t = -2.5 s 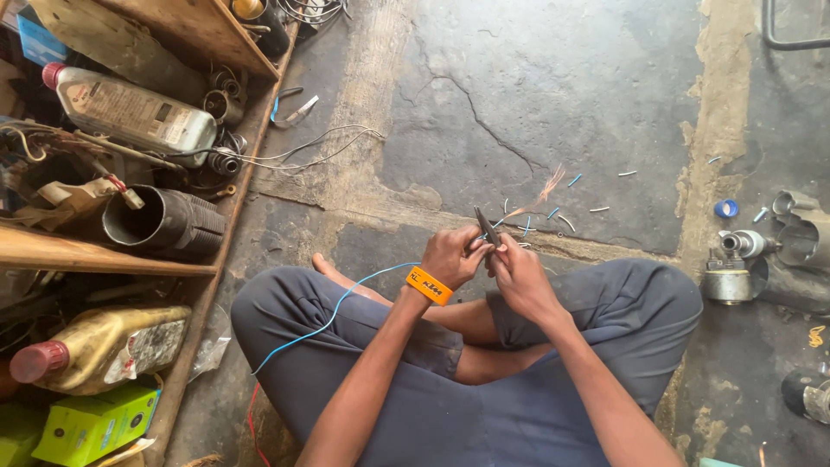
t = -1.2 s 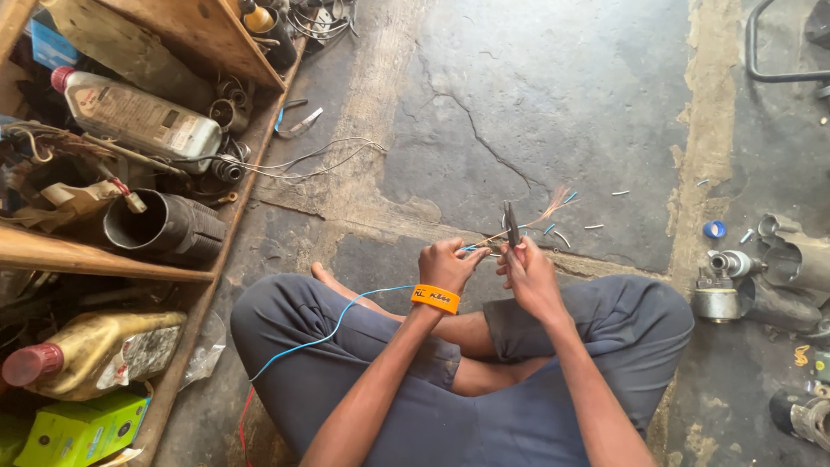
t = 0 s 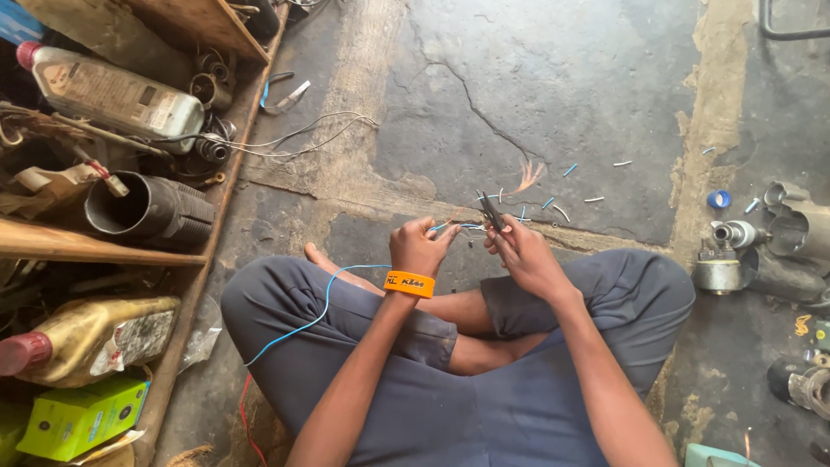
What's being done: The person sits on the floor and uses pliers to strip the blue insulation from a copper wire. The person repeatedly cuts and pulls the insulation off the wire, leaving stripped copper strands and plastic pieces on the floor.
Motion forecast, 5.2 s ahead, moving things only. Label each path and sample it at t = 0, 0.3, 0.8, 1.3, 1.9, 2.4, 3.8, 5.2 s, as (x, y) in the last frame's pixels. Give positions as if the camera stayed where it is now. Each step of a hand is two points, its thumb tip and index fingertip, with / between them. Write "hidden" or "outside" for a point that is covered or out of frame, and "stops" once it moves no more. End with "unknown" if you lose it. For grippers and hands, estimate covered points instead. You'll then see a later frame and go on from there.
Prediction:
red-handled needle-nose pliers: (494, 217) (496, 215) (498, 217) (507, 213) (538, 206) (619, 189) (495, 229) (488, 229)
blue insulated copper wire: (357, 267) (360, 269) (362, 268) (378, 272) (387, 285) (393, 317) (358, 257) (365, 263)
left hand: (457, 226)/(429, 244) (466, 234)/(438, 249) (469, 237)/(442, 251) (490, 254)/(468, 255) (504, 282)/(482, 286) (484, 370)/(460, 382) (433, 227)/(440, 216) (459, 220)/(448, 199)
right hand: (493, 233)/(491, 232) (492, 231)/(492, 229) (495, 233)/(485, 226) (500, 226)/(504, 224) (528, 216)/(541, 213) (605, 183)/(602, 191) (502, 249)/(499, 228) (498, 249)/(491, 231)

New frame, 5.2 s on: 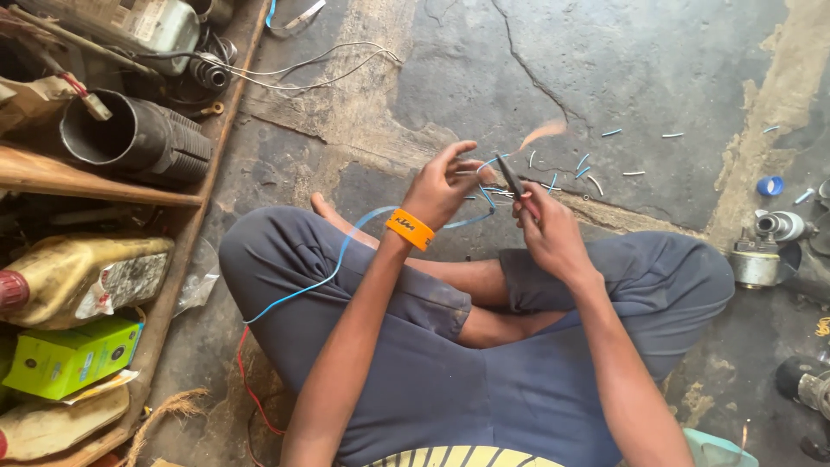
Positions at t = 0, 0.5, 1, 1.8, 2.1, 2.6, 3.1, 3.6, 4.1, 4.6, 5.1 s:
red-handled needle-nose pliers: (515, 187) (502, 188) (492, 189) (493, 194) (491, 190) (494, 192) (495, 190) (552, 161) (492, 207) (494, 195) (505, 182)
blue insulated copper wire: (373, 213) (366, 205) (362, 211) (364, 204) (362, 200) (366, 196) (366, 208) (377, 217) (391, 208) (396, 200) (390, 209)
left hand: (486, 175)/(474, 147) (474, 174)/(475, 176) (484, 187)/(484, 190) (485, 190)/(480, 188) (485, 190)/(482, 189) (488, 192)/(484, 190) (488, 191)/(484, 194) (508, 198)/(512, 215) (497, 159)/(502, 149) (488, 176)/(483, 131) (499, 185)/(496, 181)
right hand: (524, 210)/(519, 189) (509, 212)/(507, 193) (496, 216)/(491, 190) (489, 217)/(498, 230) (488, 221)/(486, 224) (489, 216)/(498, 229) (492, 217)/(494, 217) (542, 185)/(538, 197) (491, 217)/(496, 232) (491, 201)/(482, 226) (504, 203)/(506, 217)

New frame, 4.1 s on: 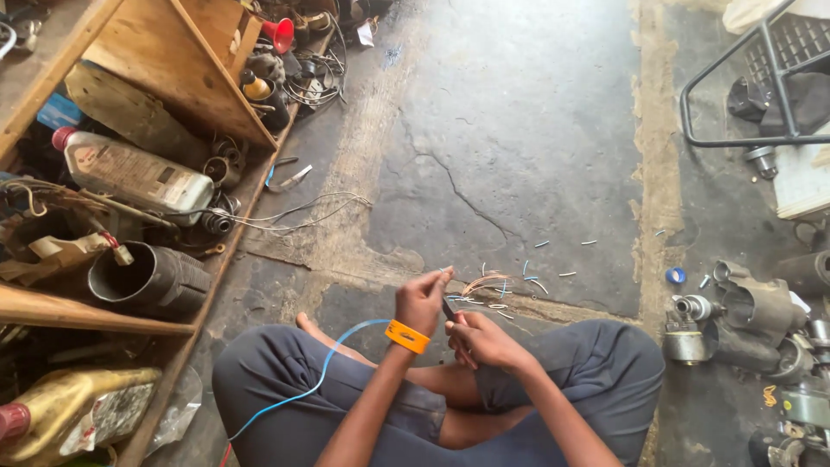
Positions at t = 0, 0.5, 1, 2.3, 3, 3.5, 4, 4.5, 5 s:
red-handled needle-nose pliers: (450, 315) (449, 305) (457, 294) (464, 290) (472, 278) (491, 268) (509, 260) (518, 260) (502, 277)
blue insulated copper wire: (363, 324) (367, 317) (363, 326) (349, 358) (351, 359) (346, 364) (337, 366) (333, 370) (293, 404)
left hand: (445, 274)/(448, 267) (442, 290)/(432, 255) (452, 296)/(449, 293) (462, 295)/(453, 300) (453, 286)/(431, 293) (429, 279)/(417, 285) (409, 274)/(396, 289) (396, 282)/(382, 303) (377, 277)/(370, 284)
right hand: (450, 324)/(457, 337) (447, 310)/(444, 333) (459, 311)/(464, 324) (467, 307)/(466, 313) (470, 293)/(470, 300) (487, 285)/(485, 290) (500, 273)/(497, 277) (513, 273)/(509, 276) (497, 279)/(485, 286)

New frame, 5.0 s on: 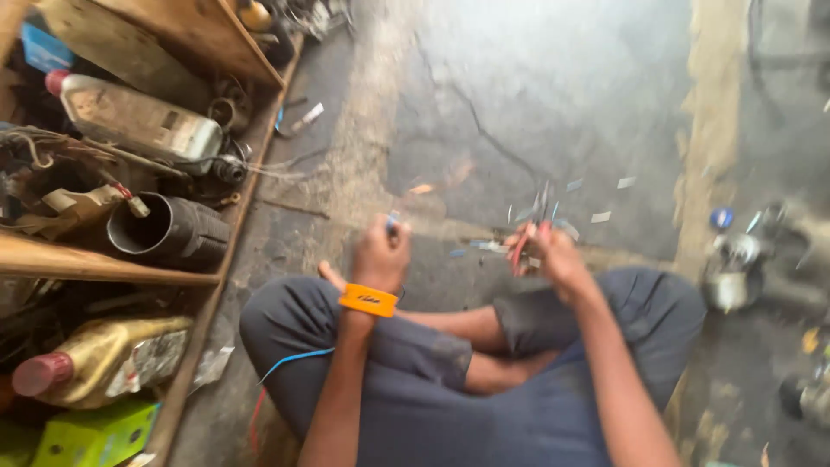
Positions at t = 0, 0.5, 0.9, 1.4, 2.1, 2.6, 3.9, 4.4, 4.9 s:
red-handled needle-nose pliers: (537, 223) (500, 241) (480, 253) (498, 242) (491, 247) (474, 250) (492, 229) (462, 247) (466, 245)
blue insulated copper wire: (322, 352) (366, 305) (376, 295) (373, 295) (366, 302) (366, 304) (349, 321) (360, 309) (361, 309)
left hand: (401, 224)/(394, 232) (440, 235)/(447, 229) (451, 243)/(453, 232) (436, 233)/(434, 223) (435, 232)/(418, 200) (445, 244)/(435, 212) (444, 234)/(415, 196) (448, 249)/(436, 241) (443, 237)/(446, 239)
right hand: (532, 225)/(518, 232) (501, 252)/(494, 256) (488, 273)/(485, 262) (507, 262)/(502, 246) (500, 265)/(496, 243) (481, 269)/(474, 243) (501, 248)/(500, 239) (472, 267)/(473, 256) (476, 265)/(472, 251)

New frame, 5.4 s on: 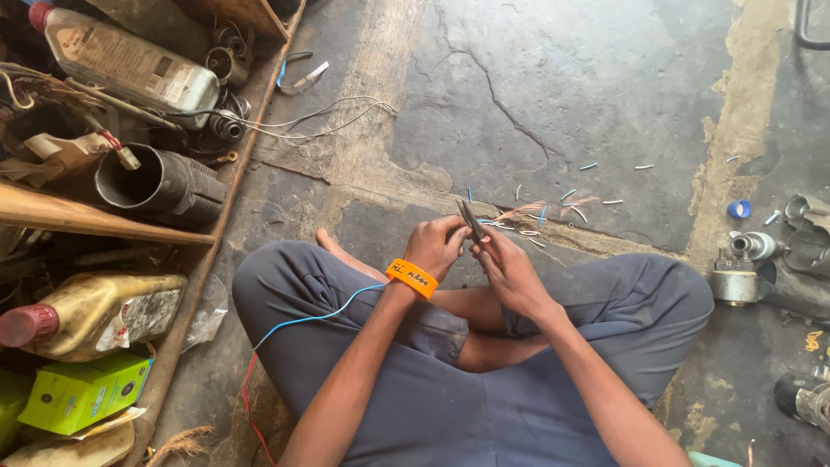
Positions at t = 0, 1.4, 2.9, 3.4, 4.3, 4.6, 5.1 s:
red-handled needle-nose pliers: (475, 228) (475, 229) (586, 199) (526, 220) (506, 221) (513, 220) (502, 222)
blue insulated copper wire: (367, 288) (368, 291) (453, 238) (436, 256) (430, 247) (429, 246) (402, 262)
left hand: (467, 227)/(467, 226) (473, 234)/(465, 233) (420, 203)/(425, 186) (511, 260)/(513, 267) (488, 211)/(488, 209) (509, 224)/(499, 219) (503, 231)/(493, 227)
right hand: (479, 250)/(474, 228) (478, 255)/(476, 253) (569, 209)/(563, 218) (522, 239)/(518, 234) (501, 235)/(500, 249) (512, 234)/(509, 252) (501, 238)/(504, 251)

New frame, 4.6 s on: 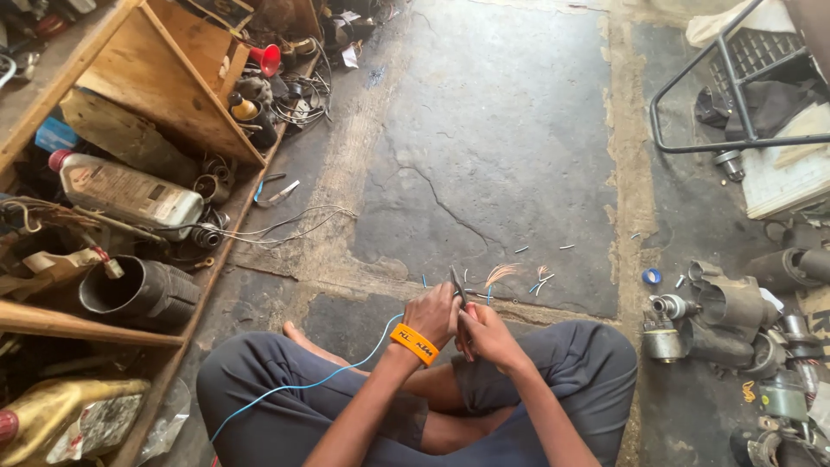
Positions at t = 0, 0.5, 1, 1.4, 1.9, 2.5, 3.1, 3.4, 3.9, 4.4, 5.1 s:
red-handled needle-nose pliers: (459, 297) (450, 300) (449, 295) (448, 296) (448, 295) (467, 290) (551, 270) (479, 293) (424, 321) (426, 303) (431, 295)
blue insulated copper wire: (386, 331) (362, 348) (350, 358) (354, 358) (354, 358) (348, 350) (324, 348) (317, 355) (311, 359) (320, 356) (322, 358)
left hand: (457, 301)/(447, 298) (451, 308)/(442, 306) (450, 306)/(434, 309) (449, 304)/(430, 314) (447, 301)/(430, 311) (440, 305)/(412, 322) (392, 303)/(360, 325) (366, 285)/(352, 318) (363, 285)/(350, 323) (388, 295)/(369, 329) (395, 300)/(376, 334)
right hand: (460, 310)/(461, 328) (451, 315)/(456, 327) (450, 316)/(455, 328) (449, 316)/(452, 323) (451, 314)/(451, 319) (461, 304)/(462, 311) (552, 268)/(539, 273) (478, 302)/(467, 306) (425, 329)/(416, 334) (427, 308)/(415, 316) (430, 305)/(419, 305)

